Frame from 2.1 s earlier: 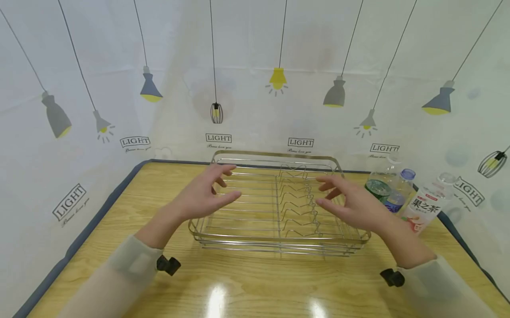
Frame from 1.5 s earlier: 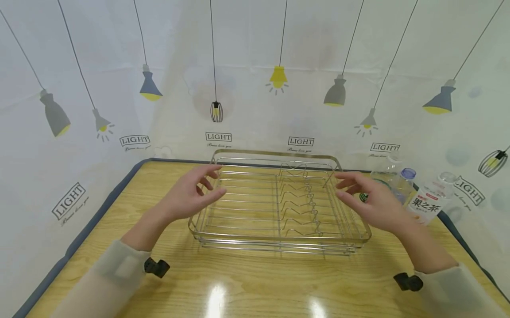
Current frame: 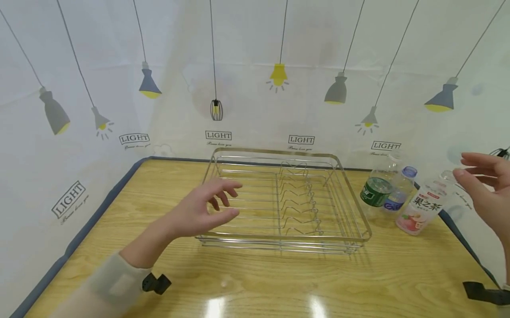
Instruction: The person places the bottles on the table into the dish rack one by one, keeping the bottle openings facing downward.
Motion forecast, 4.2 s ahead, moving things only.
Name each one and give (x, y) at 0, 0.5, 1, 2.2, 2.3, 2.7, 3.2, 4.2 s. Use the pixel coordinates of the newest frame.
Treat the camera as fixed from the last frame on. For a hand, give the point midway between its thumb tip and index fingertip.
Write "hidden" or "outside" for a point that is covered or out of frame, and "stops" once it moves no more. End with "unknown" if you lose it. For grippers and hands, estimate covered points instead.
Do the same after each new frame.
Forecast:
pink and white peach tea bottle: (425, 204) (425, 204) (425, 204) (427, 182) (419, 181) (384, 174) (331, 172) (285, 187)
left hand: (242, 198) (254, 204) (261, 206) (262, 204) (262, 203) (262, 200) (265, 191) (271, 186)
right hand: (450, 159) (444, 182) (424, 194) (423, 170) (416, 169) (379, 164) (329, 164) (284, 187)

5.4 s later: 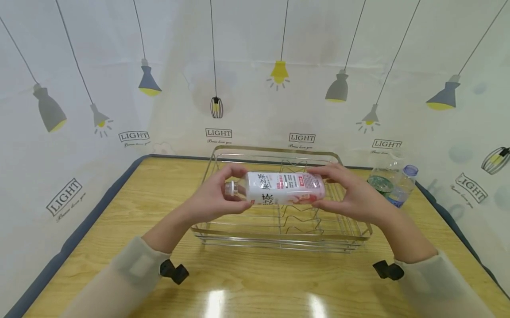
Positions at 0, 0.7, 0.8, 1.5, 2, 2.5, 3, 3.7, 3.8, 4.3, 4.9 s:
pink and white peach tea bottle: (278, 188) (278, 187) (277, 188) (275, 184) (272, 179) (267, 172) (269, 173) (267, 171) (266, 169) (265, 154) (257, 124)
left hand: (252, 190) (257, 189) (260, 190) (266, 187) (263, 183) (259, 171) (261, 170) (260, 167) (258, 166) (246, 171) (216, 178)
right hand: (308, 187) (308, 183) (306, 183) (299, 173) (298, 162) (284, 168) (278, 165) (271, 165) (270, 163) (270, 148) (262, 122)

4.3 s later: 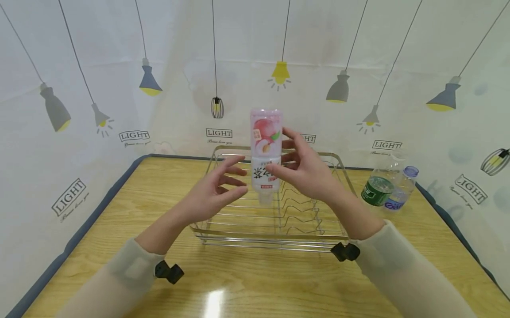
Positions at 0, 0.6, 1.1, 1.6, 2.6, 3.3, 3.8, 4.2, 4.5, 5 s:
pink and white peach tea bottle: (266, 154) (258, 124) (245, 115) (242, 117) (235, 143) (231, 152) (229, 155) stops
left hand: (248, 171) (217, 178) (209, 191) (211, 199) stops
right hand: (272, 148) (264, 122) (251, 115) (248, 115) (242, 138) (240, 146) (237, 150) stops

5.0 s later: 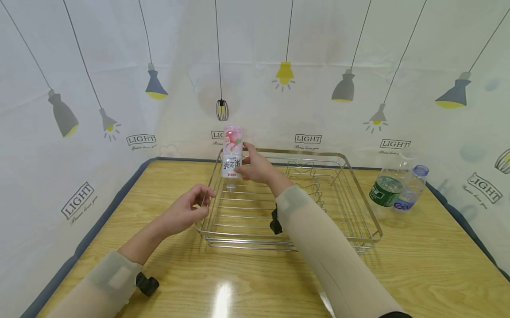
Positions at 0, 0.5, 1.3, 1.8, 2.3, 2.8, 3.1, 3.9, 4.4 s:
right hand: (241, 155) (241, 154) (248, 135) (257, 113) (294, 123) (376, 130) (437, 126) (425, 173) (411, 183)

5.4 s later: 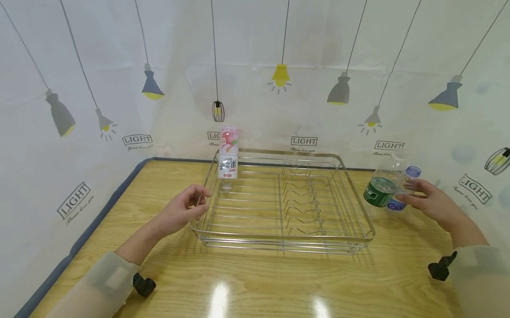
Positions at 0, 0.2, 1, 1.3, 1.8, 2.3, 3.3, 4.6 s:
clear water bottle with blue label: (403, 190) (405, 190) (441, 166) (454, 148) (430, 141) (374, 148) (307, 182) (284, 190)
left hand: (212, 200) (212, 199) (212, 200) (212, 200) (212, 199) (210, 193) (264, 181) (267, 190)
right hand: (397, 185) (398, 185) (436, 161) (450, 144) (426, 137) (371, 150) (306, 183) (300, 188)

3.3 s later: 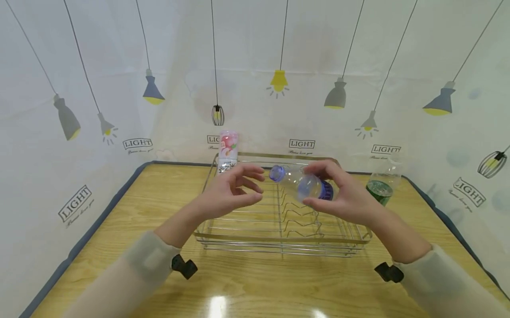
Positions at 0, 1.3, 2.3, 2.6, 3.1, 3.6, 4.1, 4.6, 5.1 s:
clear water bottle with blue label: (303, 185) (281, 193) (279, 188) (280, 188) (274, 182) (273, 182) (273, 181) (279, 173) (285, 164)
left hand: (263, 184) (266, 193) (267, 192) (272, 190) (268, 185) (269, 181) (268, 181) (251, 183) (216, 185)
right hand: (304, 186) (297, 191) (299, 178) (292, 174) (288, 168) (280, 171) (276, 171) (284, 164) (289, 155)

